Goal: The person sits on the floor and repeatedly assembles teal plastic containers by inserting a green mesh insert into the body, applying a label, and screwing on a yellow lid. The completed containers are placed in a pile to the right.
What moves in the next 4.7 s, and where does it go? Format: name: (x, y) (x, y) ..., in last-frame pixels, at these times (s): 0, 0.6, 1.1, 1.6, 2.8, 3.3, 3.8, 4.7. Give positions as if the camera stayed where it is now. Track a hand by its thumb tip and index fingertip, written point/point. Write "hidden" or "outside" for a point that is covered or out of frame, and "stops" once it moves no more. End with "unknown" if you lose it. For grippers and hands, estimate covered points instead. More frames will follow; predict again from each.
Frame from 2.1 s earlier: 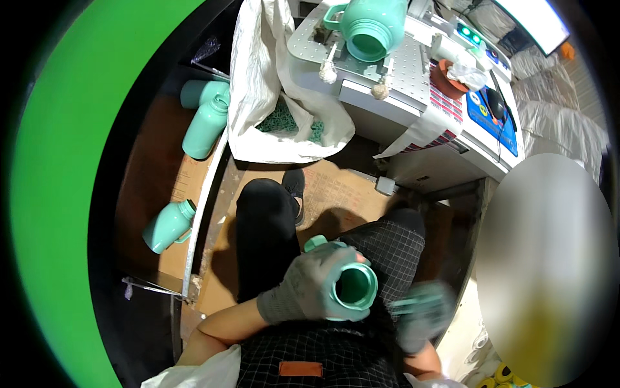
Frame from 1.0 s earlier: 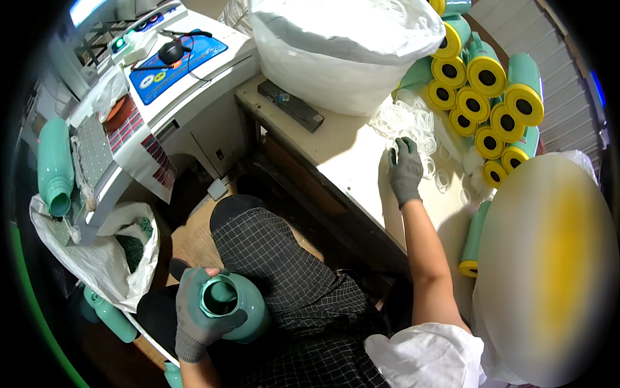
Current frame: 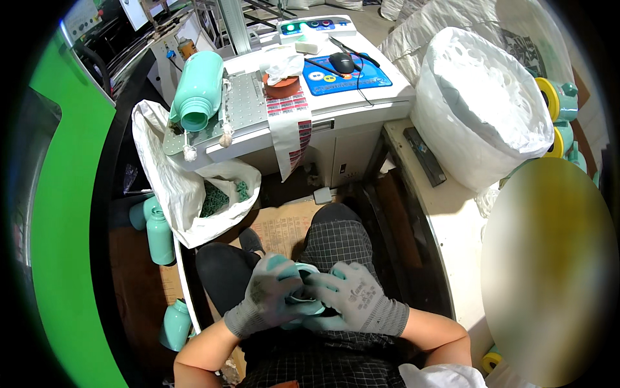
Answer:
teal plastic container: (302, 294) (296, 300) (304, 303) (367, 272) (379, 234) (377, 234) (369, 134) (207, 79)
teal plastic container: (198, 90) (198, 90) (198, 90) (198, 90) (198, 90) (198, 90) (189, 91) (277, 294)
white plastic ring: (302, 283) (313, 288) (322, 291) hidden hidden hidden hidden hidden
red barcode label: hidden hidden hidden hidden (327, 204) (353, 212) (342, 92) hidden
left hand: (315, 309)/(300, 288) (296, 284)/(300, 271) (320, 277)/(323, 264) (305, 192)/(297, 178) (314, 206)/(315, 204) (319, 218)/(306, 215) (206, 134)/(208, 103) (272, 289)/(255, 257)
right hand: (312, 320)/(317, 293) (299, 311)/(311, 298) (310, 310)/(327, 301) (423, 299)/(418, 278) (374, 299)/(410, 272) (376, 299)/(406, 272) (379, 211)/(424, 164) (186, 127)/(174, 110)

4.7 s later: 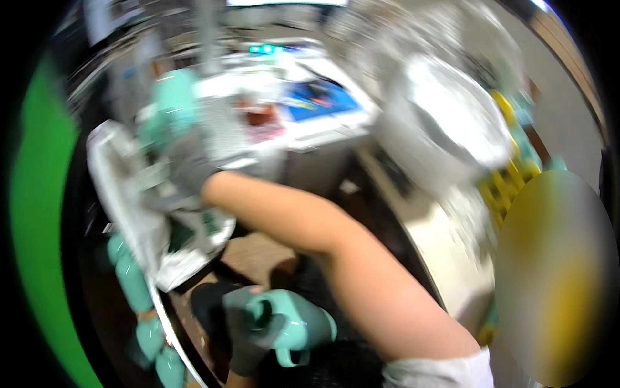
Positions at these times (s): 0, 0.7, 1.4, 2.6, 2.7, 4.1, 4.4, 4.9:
teal plastic container: (174, 105) (165, 118) stops
teal plastic container: (293, 324) (298, 308) (296, 301) (327, 299) (321, 301) (504, 285) (513, 258) hidden
yellow lid: hidden hidden (547, 240) (406, 275) (396, 280) (476, 292) (488, 267) hidden
left hand: (280, 320)/(255, 293) (270, 281)/(261, 255) (251, 280)/(244, 256) (243, 302)/(253, 300) (239, 301)/(248, 301) (420, 312)/(441, 280) (385, 306)/(386, 278) (172, 311)/(153, 316)
right hand: (156, 161)/(143, 140) (479, 287)/(499, 274) (535, 259)/(549, 245) (375, 297)/(381, 264) (377, 299)/(378, 267) (487, 292)/(493, 292) (500, 263)/(508, 264) (379, 269)/(384, 251)

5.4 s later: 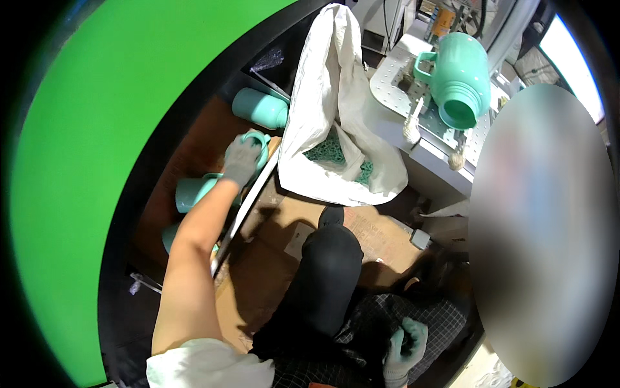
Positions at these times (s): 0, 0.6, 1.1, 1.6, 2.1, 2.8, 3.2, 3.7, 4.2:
teal plastic container: (254, 150) (399, 356) outside (392, 370) (392, 360) (385, 354) (388, 347) (391, 347) (404, 361)
white plastic ring: hidden hidden hidden hidden hidden hidden outside outside (407, 367)
green plastic insert: hidden (402, 377) outside outside outside hidden hidden hidden hidden
left hand: (259, 156)/(259, 151) outside outside (383, 386)/(428, 368) (391, 378)/(427, 341) (362, 369)/(403, 327) (394, 343)/(419, 297) (391, 345)/(424, 301) (374, 355)/(397, 350)
right hand: (398, 332)/(404, 325) (431, 339)/(447, 290) (414, 385)/(424, 375) (381, 379)/(391, 368) outside/(409, 385) (440, 321)/(448, 317) outside outside (430, 356)/(437, 343)

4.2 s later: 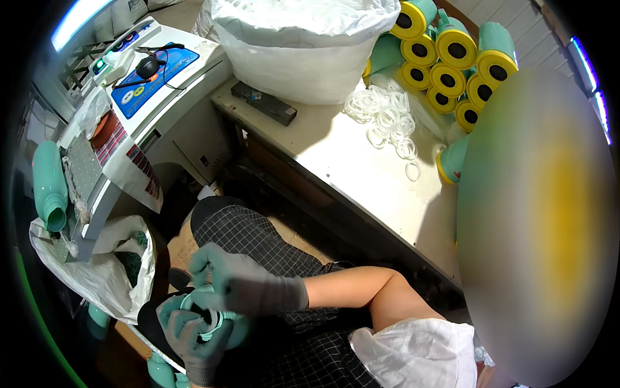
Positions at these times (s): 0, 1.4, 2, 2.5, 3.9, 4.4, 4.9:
teal plastic container: (49, 184) (49, 184) (49, 184) (49, 184) (49, 184) (49, 184) (98, 337)
teal plastic container: (215, 316) (224, 330) (284, 198) (261, 197) (252, 213) (242, 167) (70, 166)
white plastic ring: (213, 320) (237, 300) hidden hidden hidden hidden hidden
red barcode label: hidden hidden hidden hidden (210, 211) (210, 148) hidden
strip of red labels: (131, 170) (131, 170) (131, 170) (153, 180) (127, 168) stops
left hand: (225, 327)/(206, 317) (222, 292)/(212, 267) (154, 202)/(139, 204) (165, 201)/(139, 194) (203, 217)/(204, 214) (89, 229)/(61, 220) (158, 340)/(115, 344)
right hand: (201, 300)/(198, 281) (256, 326)/(257, 306) (355, 206)/(340, 198) (306, 244)/(331, 186) (290, 272)/(307, 228) (282, 228)/(310, 166) (113, 193)/(74, 158)

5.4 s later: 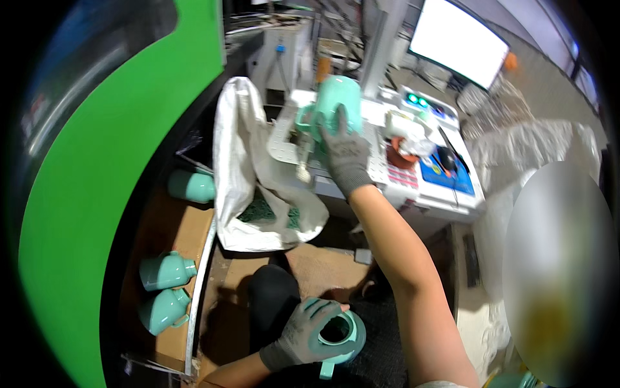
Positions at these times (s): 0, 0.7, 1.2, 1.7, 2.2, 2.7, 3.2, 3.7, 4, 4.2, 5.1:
teal plastic container: (336, 337) (356, 343) (376, 347) (367, 355) (350, 328) (368, 317) (385, 318) (407, 316) (448, 344) (487, 312) hidden
yellow lid: hidden hidden hidden hidden (458, 345) (423, 316) (432, 321) (440, 316) (464, 318) hidden hidden
red barcode label: hidden hidden hidden hidden (369, 356) (368, 314) (384, 326) (405, 335) hidden hidden hidden
left hand: (350, 346)/(345, 306) (342, 320)/(346, 285) (372, 352)/(385, 315) (370, 365)/(383, 327) (310, 310)/(304, 283) (281, 288)/(306, 290) (277, 286)/(298, 280) (319, 301)/(314, 265) (397, 350)/(399, 299) (439, 358)/(457, 305) (366, 310)/(358, 283)
right hand: (322, 146)/(317, 113) (500, 356)/(513, 349) unknown

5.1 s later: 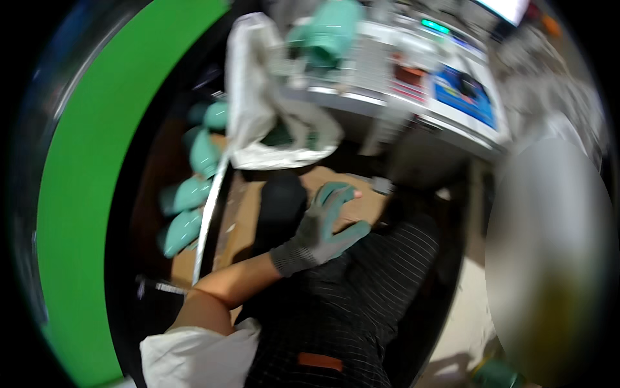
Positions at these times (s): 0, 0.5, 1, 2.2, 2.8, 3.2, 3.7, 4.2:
teal plastic container: (186, 195) (184, 202) (183, 207) (357, 264) (317, 274) (334, 270) (361, 277) (378, 280)
white plastic ring: hidden hidden hidden hidden hidden hidden (495, 296) (368, 270)
green plastic insert: hidden hidden hidden (354, 299) (316, 164) hidden hidden hidden
left hand: (359, 227)/(353, 195) (206, 176)/(198, 172) (169, 197)/(167, 195) (347, 315)/(391, 290) (335, 325)/(361, 290) (327, 293)/(355, 249) (341, 289)/(374, 258) (343, 277)/(380, 265)
right hand: (552, 301)/(564, 294) (542, 303)/(562, 305) (490, 269)/(510, 259) (357, 309)/(364, 302) (326, 168)/(348, 132) (398, 246)/(399, 244) (492, 296)/(498, 293) (395, 254)/(397, 232)

